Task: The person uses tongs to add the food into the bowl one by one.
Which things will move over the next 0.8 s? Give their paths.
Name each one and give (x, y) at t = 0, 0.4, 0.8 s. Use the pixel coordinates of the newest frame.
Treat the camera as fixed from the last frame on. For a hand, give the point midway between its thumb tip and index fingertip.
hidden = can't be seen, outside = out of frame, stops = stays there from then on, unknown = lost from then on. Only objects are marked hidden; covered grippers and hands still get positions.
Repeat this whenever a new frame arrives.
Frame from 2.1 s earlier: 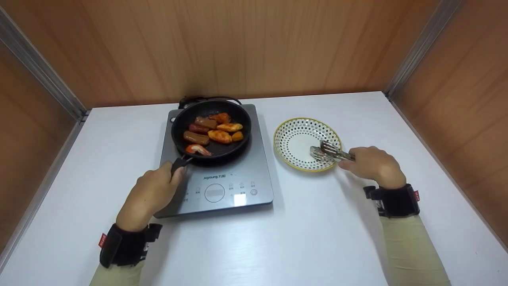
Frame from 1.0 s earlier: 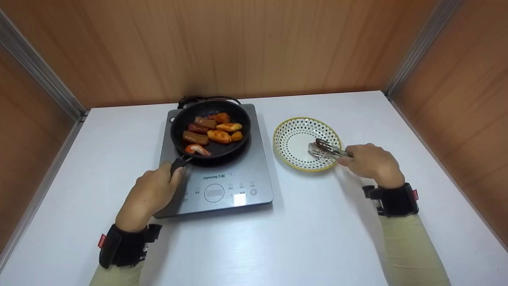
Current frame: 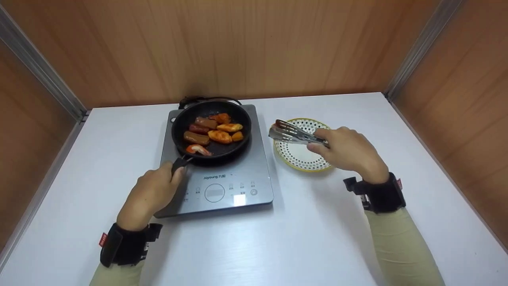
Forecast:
metal tongs: (298, 135) (251, 137) (233, 141)
small piece of bacon: (276, 131) (228, 135) (217, 142)
right hand: (307, 145) (266, 145) (248, 146)

